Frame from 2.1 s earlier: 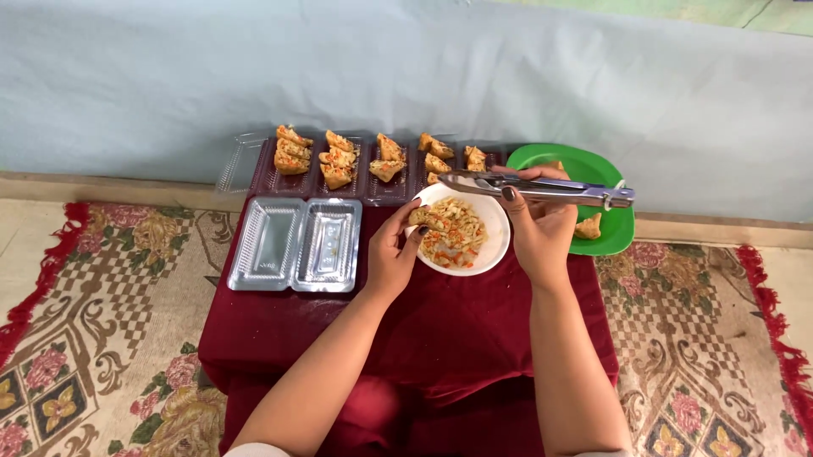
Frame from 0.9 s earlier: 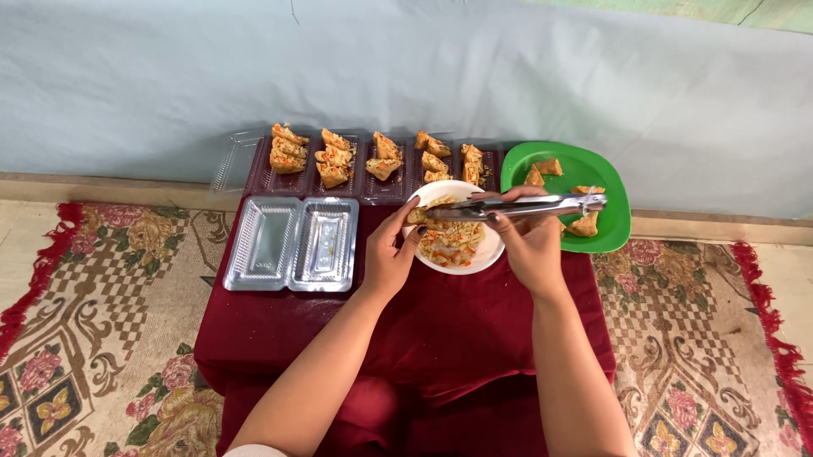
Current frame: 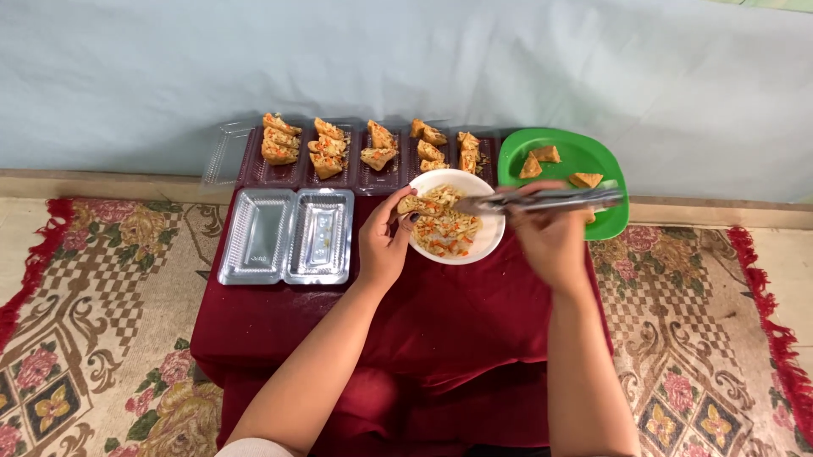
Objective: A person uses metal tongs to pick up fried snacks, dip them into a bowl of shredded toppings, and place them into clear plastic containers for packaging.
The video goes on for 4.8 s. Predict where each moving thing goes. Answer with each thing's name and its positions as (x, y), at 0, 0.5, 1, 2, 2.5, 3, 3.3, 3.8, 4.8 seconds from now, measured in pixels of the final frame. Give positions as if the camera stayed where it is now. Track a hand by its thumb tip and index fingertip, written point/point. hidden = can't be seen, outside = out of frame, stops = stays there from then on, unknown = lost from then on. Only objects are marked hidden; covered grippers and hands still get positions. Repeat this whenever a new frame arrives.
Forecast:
metal tongs: (540, 201) (485, 210) (533, 197) (524, 203) (501, 211) (529, 191) (516, 189) (517, 194) (508, 208)
right hand: (505, 205)/(521, 191) (465, 221)/(472, 207) (502, 197)/(519, 190) (486, 205)/(502, 196) (475, 220)/(488, 205) (504, 192)/(523, 182) (483, 193)/(502, 180) (484, 197)/(503, 185) (485, 215)/(495, 204)

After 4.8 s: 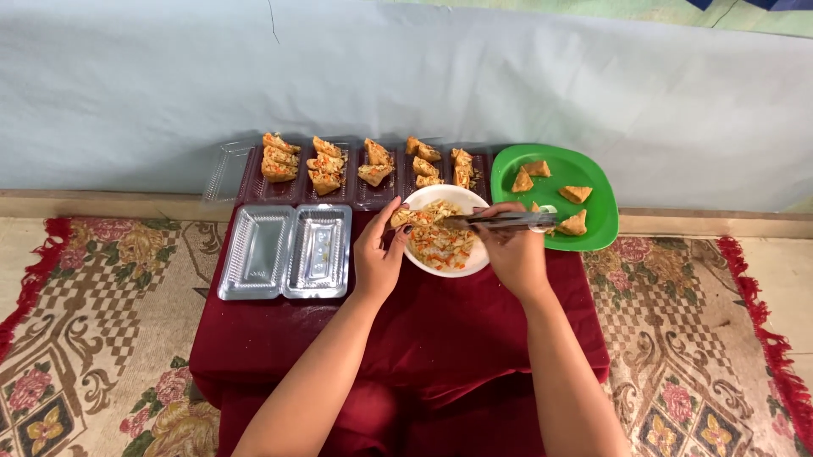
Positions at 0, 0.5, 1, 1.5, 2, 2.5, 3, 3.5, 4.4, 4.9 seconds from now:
metal tongs: (499, 221) (497, 207) (509, 204) (473, 216) (484, 215) (496, 207) (493, 212) (488, 217) (487, 222) (491, 206)
right hand: (477, 227)/(487, 217) (465, 213)/(484, 198) (478, 208)/(496, 197) (442, 223)/(454, 210) (460, 221)/(472, 211) (469, 214)/(482, 203) (464, 221)/(473, 206) (456, 225)/(469, 213) (464, 229)/(474, 219) (464, 213)/(483, 200)

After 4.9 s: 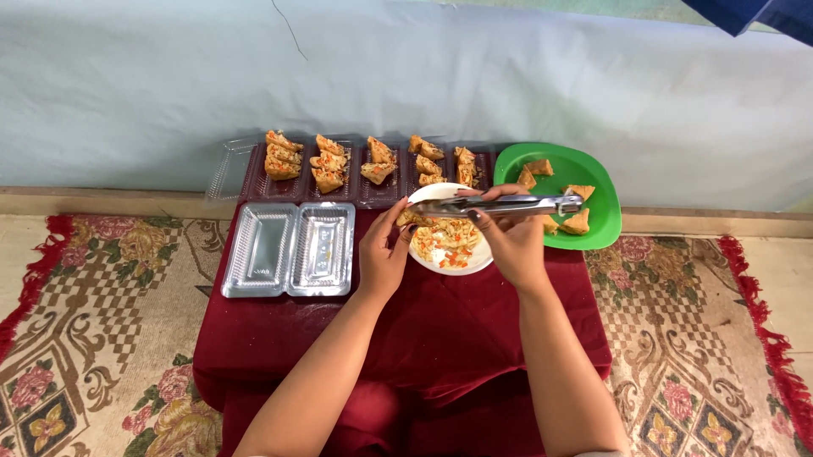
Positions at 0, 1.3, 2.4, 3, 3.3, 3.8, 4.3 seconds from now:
metal tongs: (498, 206) (517, 207) (490, 223) (499, 217) (525, 205) (507, 205) (543, 216)
right hand: (471, 212)/(490, 200) (492, 212)/(511, 201) (468, 232)/(479, 219) (472, 222)/(485, 215) (496, 208)/(513, 198) (478, 211)/(496, 199) (513, 214)/(537, 206)

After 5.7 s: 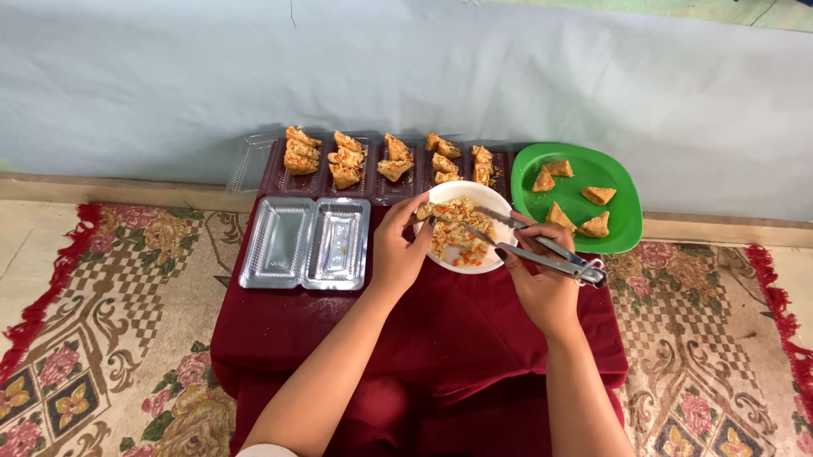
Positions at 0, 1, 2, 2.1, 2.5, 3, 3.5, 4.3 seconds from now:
metal tongs: (533, 245) (372, 214) (550, 231) (550, 231) (409, 234) (415, 229) (423, 234) (506, 244)
fried triangular snack with filling: (433, 212) (331, 210) (334, 219) (334, 219) (334, 222) (338, 219) (337, 220) (349, 223)
left hand: (427, 225)/(427, 191) (326, 225)/(328, 201) (313, 214)/(311, 189) (298, 220)/(295, 192) (326, 239)/(332, 213) (316, 228)/(329, 213) (321, 229)/(327, 218) (359, 226)/(362, 200)
right hand: (498, 246)/(526, 234) (351, 224)/(362, 210) (514, 229)/(538, 219) (516, 226)/(541, 216) (384, 240)/(392, 223) (388, 233)/(398, 218) (395, 239)/(407, 221) (461, 232)/(489, 227)

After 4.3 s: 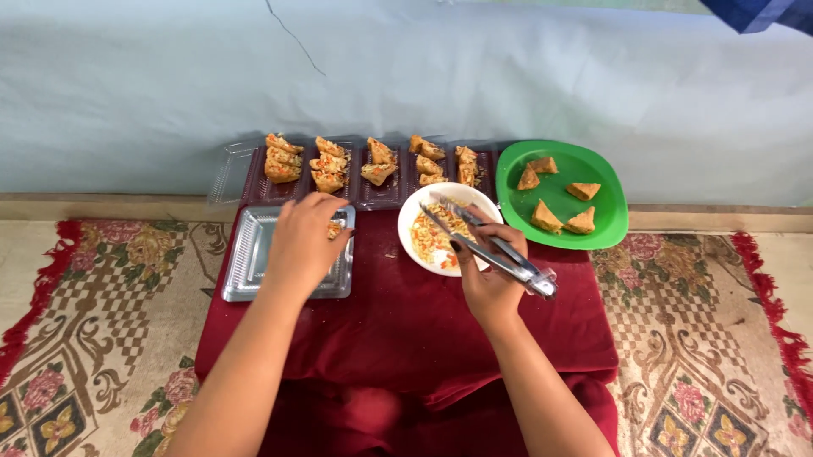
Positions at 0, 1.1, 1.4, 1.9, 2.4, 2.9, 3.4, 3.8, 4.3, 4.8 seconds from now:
metal tongs: (490, 245) (570, 145) (554, 154) (513, 174) (497, 182) (467, 203) (474, 201) (469, 211) (501, 186) (495, 199)
fried triangular snack: (528, 179) (537, 161) (464, 161) (446, 194) (416, 180) (410, 177) stops
left hand: (343, 233)/(345, 205) (428, 187)/(410, 156) (418, 181)/(411, 147) (438, 195)/(450, 194) (407, 187)/(409, 174) (395, 184)/(400, 173) (393, 184)/(399, 175) (397, 185)/(402, 175) (403, 182)/(397, 164) (412, 186)/(399, 165)
right hand: (445, 234)/(473, 228) (543, 152)/(566, 142) (554, 141)/(560, 136) (524, 162)/(519, 156) (465, 198)/(481, 178) (447, 220)/(456, 203) (448, 210)/(458, 200) (449, 232)/(454, 219) (476, 203)/(482, 189) (477, 223)/(481, 209)

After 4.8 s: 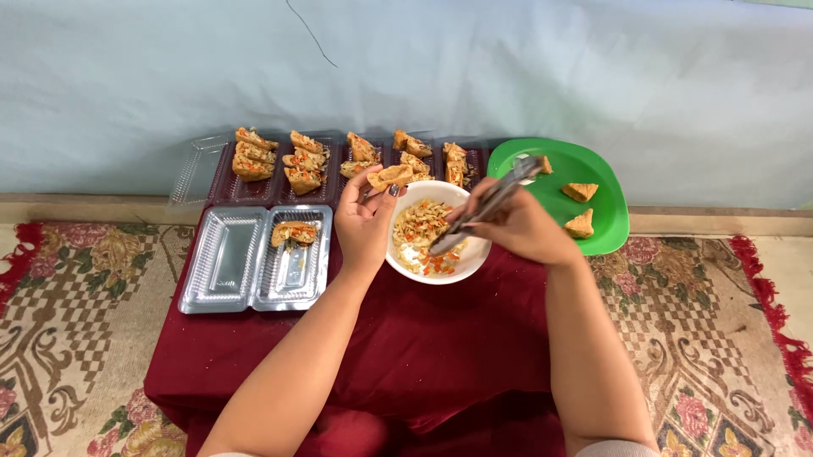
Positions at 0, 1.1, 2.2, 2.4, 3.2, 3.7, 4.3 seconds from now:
metal tongs: (486, 204) (479, 192) (490, 190) (476, 197) (474, 200) (509, 180) (527, 172)
fried triangular snack: (390, 176) (402, 182) (403, 181) (403, 182) (404, 182) (402, 182) (425, 196)
left hand: (396, 189)/(381, 166) (404, 195)/(391, 173) (406, 196)/(393, 172) (409, 196)/(393, 169) (406, 198)/(394, 169) (400, 200)/(391, 164) (420, 210)/(415, 172)
right hand: (467, 231)/(472, 215) (449, 208)/(462, 196) (462, 201)/(476, 188) (448, 211)/(459, 198) (451, 214)/(460, 203) (480, 184)/(497, 177) (510, 172)/(528, 159)

